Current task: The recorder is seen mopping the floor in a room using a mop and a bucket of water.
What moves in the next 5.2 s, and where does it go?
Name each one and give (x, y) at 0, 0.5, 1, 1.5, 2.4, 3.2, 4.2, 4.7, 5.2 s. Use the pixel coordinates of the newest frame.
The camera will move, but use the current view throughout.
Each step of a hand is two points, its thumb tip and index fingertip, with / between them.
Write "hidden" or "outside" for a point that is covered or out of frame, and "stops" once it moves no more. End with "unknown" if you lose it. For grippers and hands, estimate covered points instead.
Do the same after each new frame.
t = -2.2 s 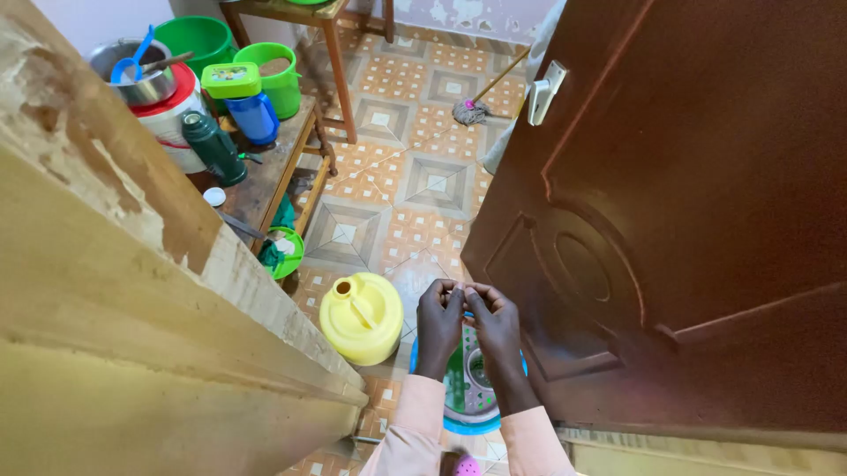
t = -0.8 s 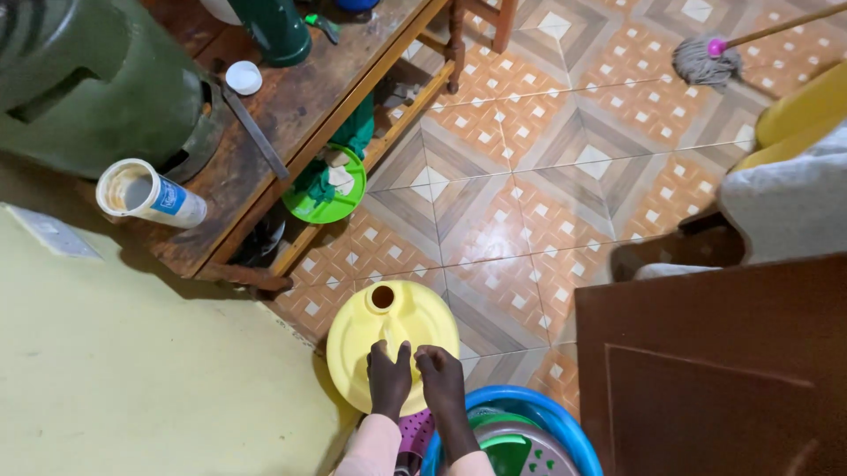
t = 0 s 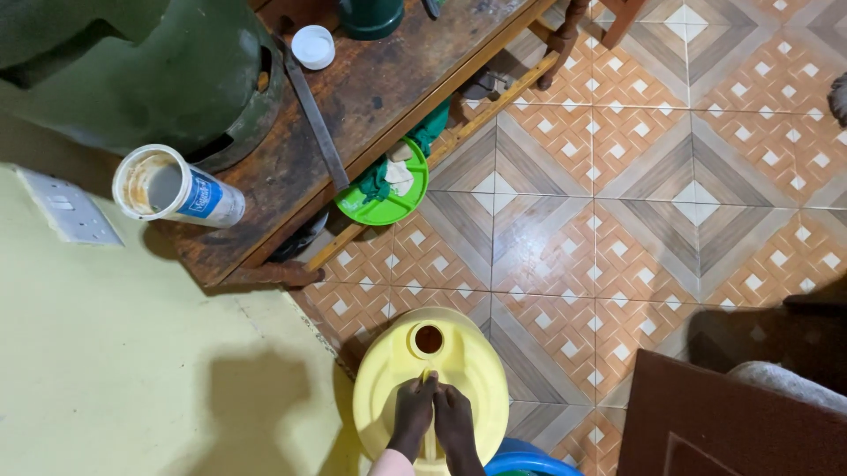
yellow plastic jerrycan: (430, 390) (422, 382) (389, 368) (349, 320) (294, 305) stops
green mop bucket nested in a blue basin: (529, 464) (529, 464) (529, 464) (529, 464) outside outside (581, 276) (591, 237) (614, 218)
left hand: (433, 375)/(438, 392) (427, 368)/(430, 382) (393, 342)/(396, 349) (352, 296)/(358, 306) (454, 453)/(433, 430) outside (519, 229)/(513, 241) (516, 214)/(509, 213) (493, 244)/(484, 238)
right hand: (438, 390)/(430, 387) (425, 385)/(421, 386) (385, 363)/(383, 357) (342, 328)/(354, 298) (568, 464)/(562, 447) outside (684, 256)/(691, 256) (672, 220)/(681, 220) (652, 188)/(645, 185)

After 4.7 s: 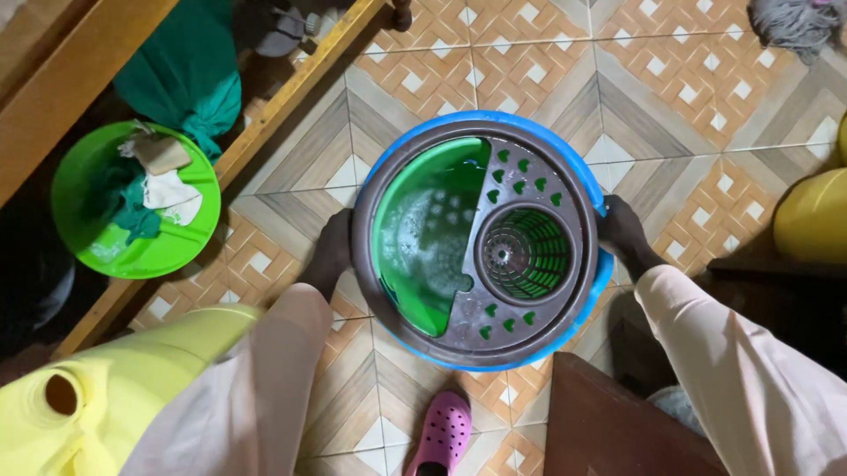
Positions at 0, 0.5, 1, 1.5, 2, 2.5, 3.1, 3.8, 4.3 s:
yellow plastic jerrycan: (99, 397) (99, 397) (99, 397) (244, 366) (284, 379) (361, 342) (285, 346) (291, 324) (313, 327)
green mop bucket nested in a blue basin: (479, 241) (460, 253) stops
left hand: (366, 225)/(360, 222) (321, 280)/(318, 267) (55, 379)/(77, 360) outside/(36, 403) (117, 394)/(155, 381) (166, 363)/(209, 346) (37, 350)/(76, 360) (24, 313)/(39, 321) (71, 313)/(94, 368)
right hand: (583, 209)/(598, 205) (494, 208)/(490, 201) (110, 402)/(117, 398) (127, 392)/(126, 413) outside (168, 415)/outside (400, 365)/(386, 372) (483, 343)/(470, 349) (493, 349)/(478, 355)

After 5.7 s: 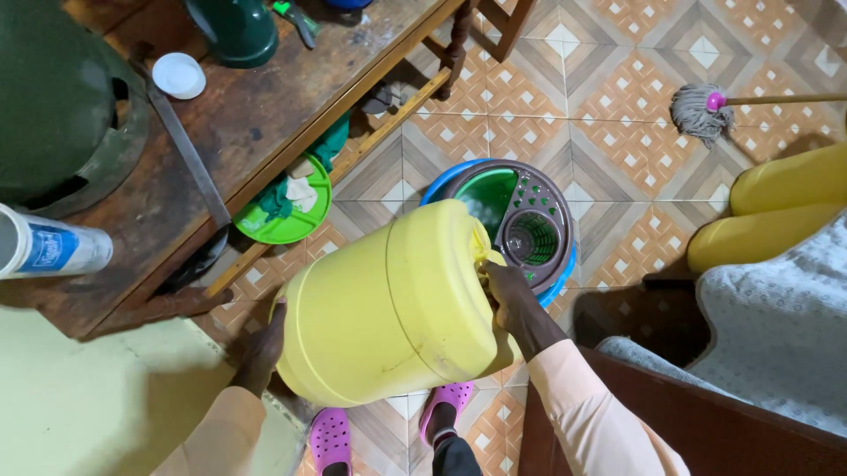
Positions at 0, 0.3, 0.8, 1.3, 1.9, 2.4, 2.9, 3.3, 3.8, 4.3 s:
yellow plastic jerrycan: (390, 307) (373, 319) (331, 324) (310, 340) stops
left hand: (280, 300)/(275, 331) (246, 346)/(261, 355) (234, 292)/(232, 306) (237, 323)/(215, 332) (313, 303)/(316, 313) (525, 271)/(527, 295) (702, 171)/(689, 190) (793, 8)/(763, 53) outside outside
right hand: (482, 262)/(473, 274) (431, 268)/(426, 287) (297, 307)/(297, 336) (243, 350)/(252, 355) (357, 288)/(353, 287) (675, 273)/(642, 259) outside/(838, 198) (824, 98)/(783, 103) outside outside

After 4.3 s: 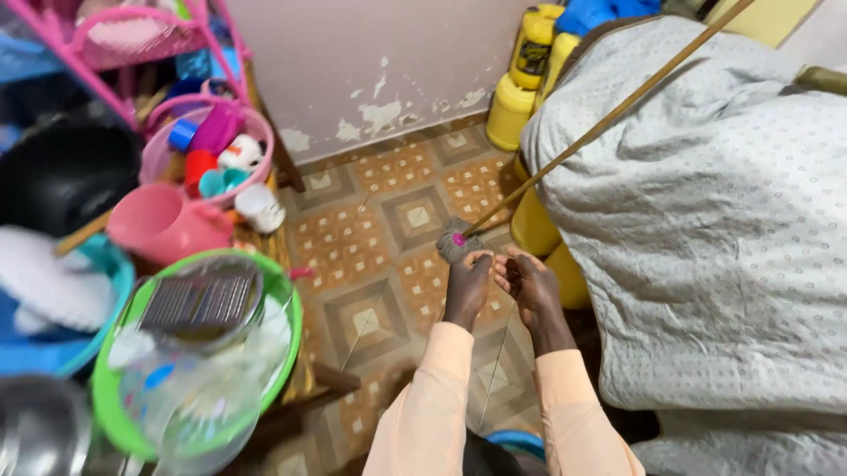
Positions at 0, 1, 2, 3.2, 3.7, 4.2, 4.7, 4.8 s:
string mop with a wooden handle: (615, 115) (615, 115) (630, 88) (827, 312) outside outside outside outside
left hand: (487, 256)/(493, 257) (622, 139)/(622, 148) (590, 162)/(597, 148) (721, 363)/(700, 356) outside outside outside outside
right hand: (518, 255)/(508, 251) (654, 116)/(649, 120) (626, 82)/(618, 90) outside outside outside outside outside

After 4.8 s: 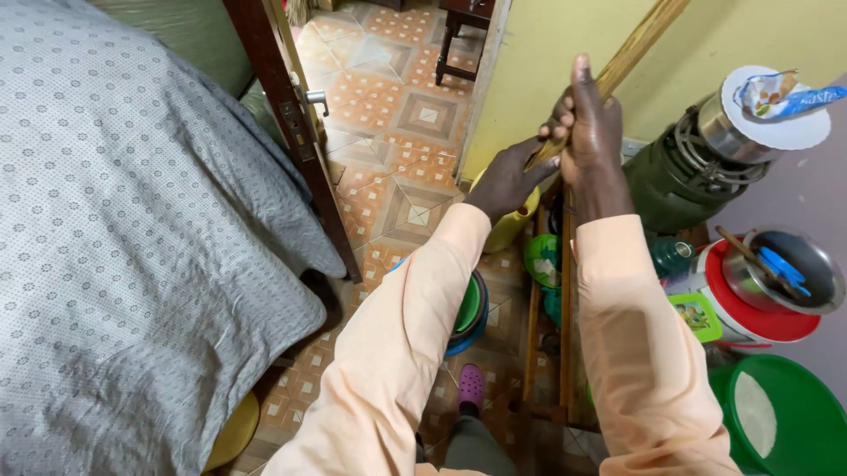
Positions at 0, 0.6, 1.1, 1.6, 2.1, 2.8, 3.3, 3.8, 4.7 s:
string mop with a wooden handle: (556, 143) (624, 136) (586, 135) (546, 166) (544, 140) (471, 167) (461, 130) (432, 132) (436, 170)
left hand: (559, 161)/(551, 146) (618, 174)/(607, 166) (574, 174)/(566, 174) (526, 218)/(517, 210) (521, 193)/(511, 187) (468, 200)/(469, 201) (466, 181)/(457, 180) (450, 189)/(441, 193) (454, 199)/(442, 211)
right hand: (585, 57)/(575, 102) outside/(684, 62) (602, 35)/(600, 75) (519, 162)/(520, 186) (522, 136)/(522, 155) (461, 192)/(461, 195) (446, 142)/(437, 145) (439, 153)/(435, 162) (476, 172)/(481, 180)

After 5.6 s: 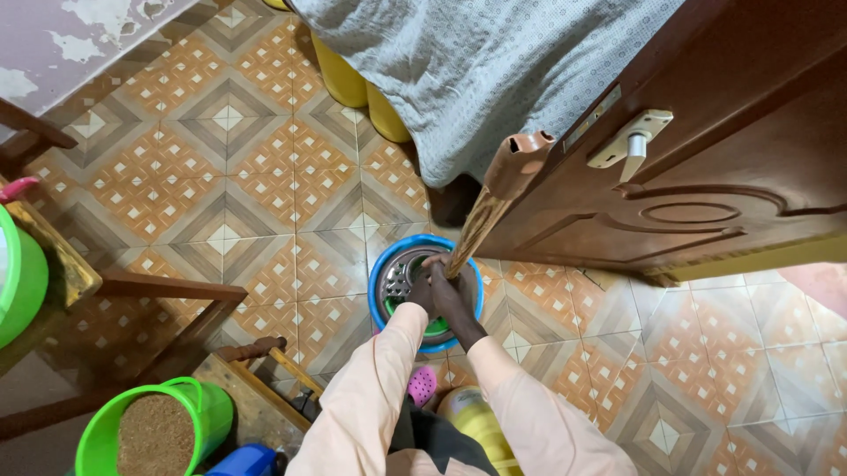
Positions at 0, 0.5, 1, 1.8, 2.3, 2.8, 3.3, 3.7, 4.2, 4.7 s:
string mop with a wooden handle: (461, 254) (505, 265) (499, 275) (478, 237) (489, 227) (484, 183) (502, 160) (491, 158) (479, 203) (487, 171)
left hand: (449, 285)/(449, 276) (464, 291)/(463, 284) (463, 302)/(471, 278) (455, 277)/(452, 266) (465, 263)/(474, 240) (456, 267)/(453, 262) (475, 232)/(478, 227) (478, 214)/(475, 197) (454, 245)/(461, 234) (467, 240)/(469, 228)
right hand: (430, 263)/(422, 266) (466, 261)/(459, 265) (463, 263)/(454, 272) (440, 234)/(438, 251) (449, 214)/(446, 230) (448, 166)/(446, 199) (466, 142)/(461, 176) (458, 144)/(458, 179) (446, 214)/(444, 220) (454, 166)/(456, 186)

